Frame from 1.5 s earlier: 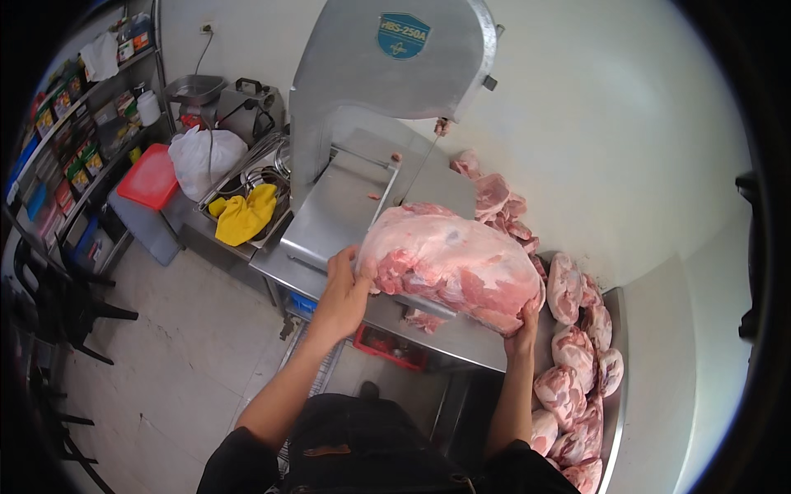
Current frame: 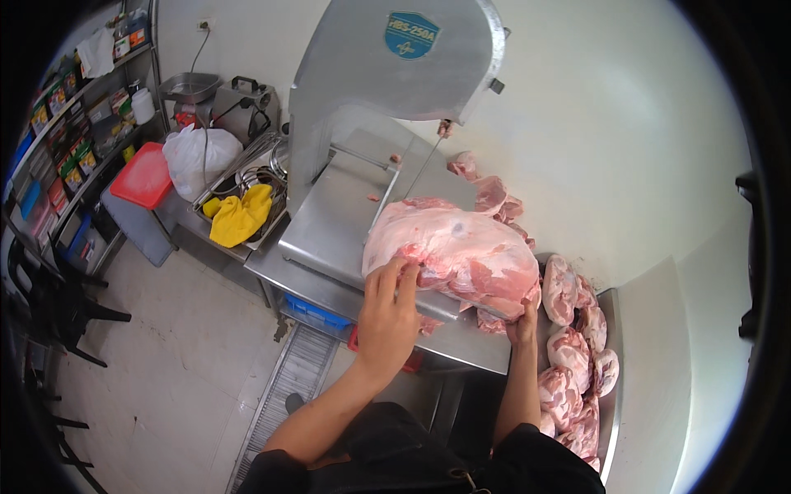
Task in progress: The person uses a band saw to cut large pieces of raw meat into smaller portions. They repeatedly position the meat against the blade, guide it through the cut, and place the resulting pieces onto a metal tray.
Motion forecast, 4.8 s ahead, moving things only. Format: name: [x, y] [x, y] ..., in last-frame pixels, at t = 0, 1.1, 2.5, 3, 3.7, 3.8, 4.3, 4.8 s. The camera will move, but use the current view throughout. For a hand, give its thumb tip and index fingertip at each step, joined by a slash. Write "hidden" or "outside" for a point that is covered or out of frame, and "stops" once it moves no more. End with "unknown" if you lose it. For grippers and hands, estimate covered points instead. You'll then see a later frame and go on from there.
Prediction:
large raw pork leg: [452, 257] [455, 254] [455, 242] [456, 231] [460, 211] [463, 204] [465, 193] [471, 182]
left hand: [407, 295]/[414, 264] [476, 295]/[486, 267] [481, 282]/[489, 250] [481, 263]/[491, 233] [479, 234]/[491, 207] [481, 225]/[492, 198] [481, 205]/[489, 183] [482, 186]/[492, 166]
right hand: [523, 298]/[525, 275] [520, 295]/[528, 270] [521, 283]/[528, 262] [520, 270]/[527, 250] [518, 248]/[528, 236] [518, 242]/[526, 229] [515, 225]/[525, 212] [514, 214]/[527, 204]

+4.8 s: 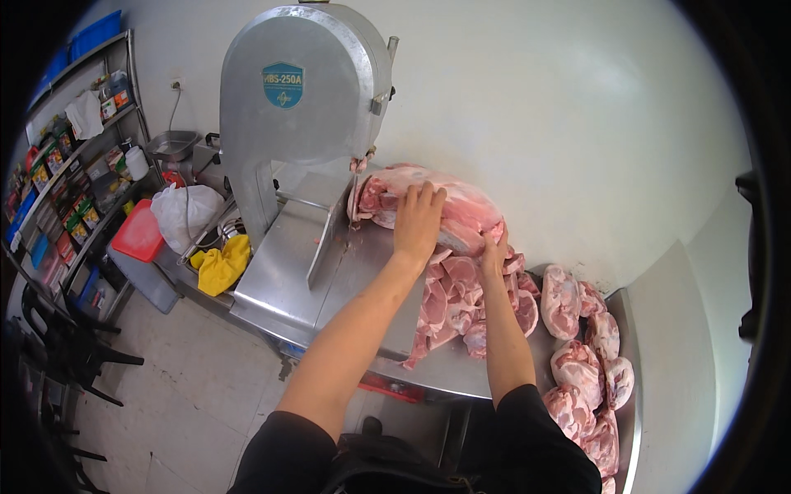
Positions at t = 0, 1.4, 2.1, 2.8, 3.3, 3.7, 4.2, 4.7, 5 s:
large raw pork leg: [429, 207] [414, 305] [393, 290] [397, 263] [405, 239] [411, 221] [417, 205] [438, 214] [456, 239]
left hand: [433, 212]/[440, 189] [410, 360]/[421, 328] [388, 340]/[395, 304] [401, 298]/[402, 261] [410, 261]/[410, 229] [414, 233]/[411, 206] [418, 207]/[416, 187] [440, 220]/[441, 199] [455, 254]/[458, 228]
right hand: [485, 233]/[502, 219] [488, 350]/[506, 312] [472, 330]/[490, 296] [472, 295]/[488, 267] [475, 265]/[489, 245] [473, 244]/[489, 227] [470, 224]/[489, 213] [487, 240]/[503, 224] [502, 270]/[517, 251]

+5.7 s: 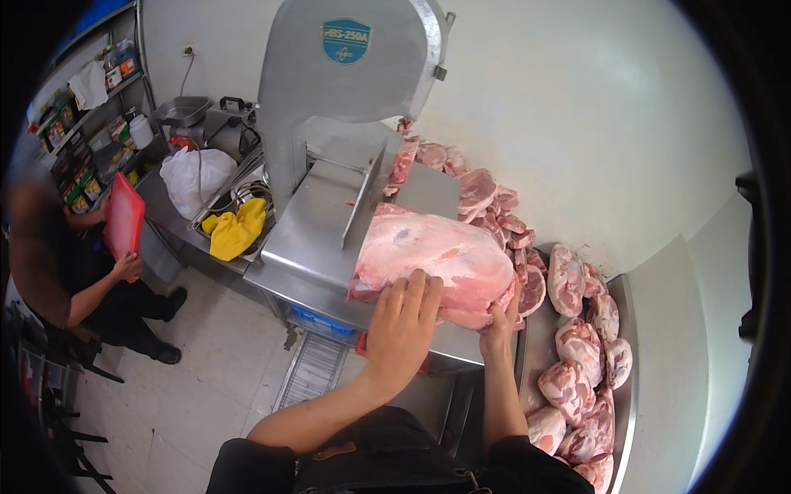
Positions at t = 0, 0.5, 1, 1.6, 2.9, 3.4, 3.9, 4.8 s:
large raw pork leg: [433, 263] [419, 250] [423, 232] [426, 215] [436, 164] [463, 198] [441, 253] [380, 264]
left hand: [426, 312]/[435, 278] [417, 293]/[415, 258] [421, 260]/[421, 226] [461, 266]/[466, 234] [463, 191]/[468, 168] [488, 242]/[494, 214] [462, 318]/[472, 285] [349, 296]/[372, 261]
right hand: [489, 305]/[510, 271] [480, 295]/[499, 264] [480, 269]/[500, 242] [481, 250]/[499, 232] [476, 190]/[494, 180] [501, 231]/[516, 216] [483, 291]/[505, 262] [390, 280]/[434, 258]

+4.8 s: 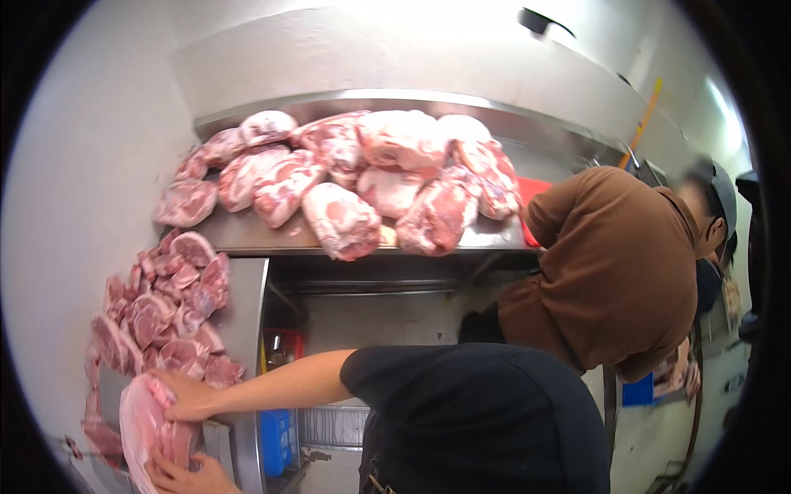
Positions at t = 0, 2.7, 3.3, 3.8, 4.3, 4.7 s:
right hand: [171, 419]/[152, 368] [474, 337]/[473, 333] [568, 206]/[562, 226] [667, 284]/[638, 279] [313, 369]/[324, 368] [216, 393]/[182, 361]

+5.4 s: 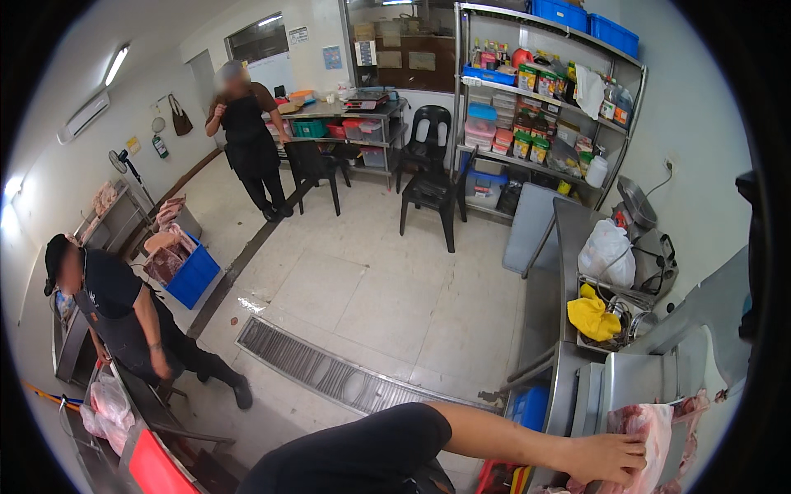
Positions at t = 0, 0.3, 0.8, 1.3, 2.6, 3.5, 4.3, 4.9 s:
large raw pork leg: [643, 447] [627, 459] [631, 460] [634, 454] [637, 459] [645, 461] [655, 456] [670, 451]
left hand: [609, 488]/[632, 485] [593, 481]/[618, 476] [596, 487]/[626, 480] outside/[635, 478] outside/[635, 479] [475, 433]/[501, 433] [382, 399]/[401, 373] [388, 398]/[405, 371]

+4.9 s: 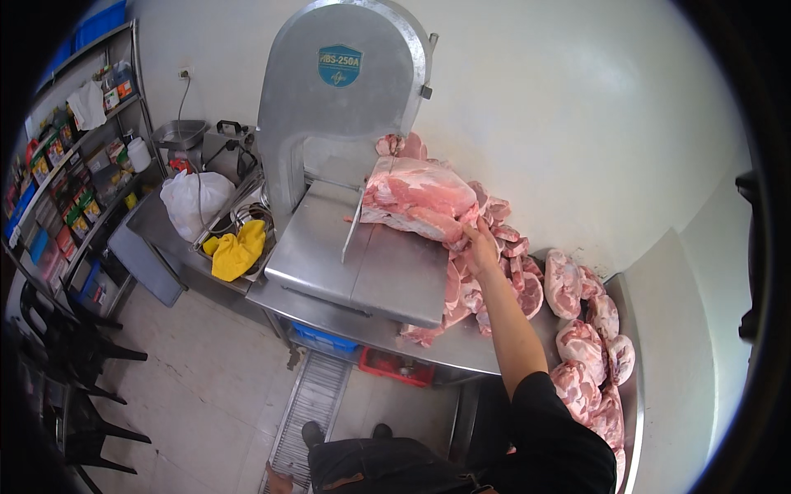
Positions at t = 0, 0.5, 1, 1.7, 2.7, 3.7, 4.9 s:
large raw pork leg: [419, 199] [420, 184] [420, 182] [447, 234] [402, 250] [412, 241] [410, 214]
left hand: [291, 475]/[259, 456] [287, 477]/[260, 461] [294, 482]/[265, 467] [302, 484]/[278, 468] [425, 320]/[428, 282] [281, 479]/[260, 452] [287, 486]/[261, 469]
right hand: [464, 224]/[467, 211] [459, 204]/[467, 194] [450, 193]/[453, 190] [482, 257]/[484, 247] [453, 278]/[464, 261] [454, 264]/[474, 242] [445, 230]/[464, 218]

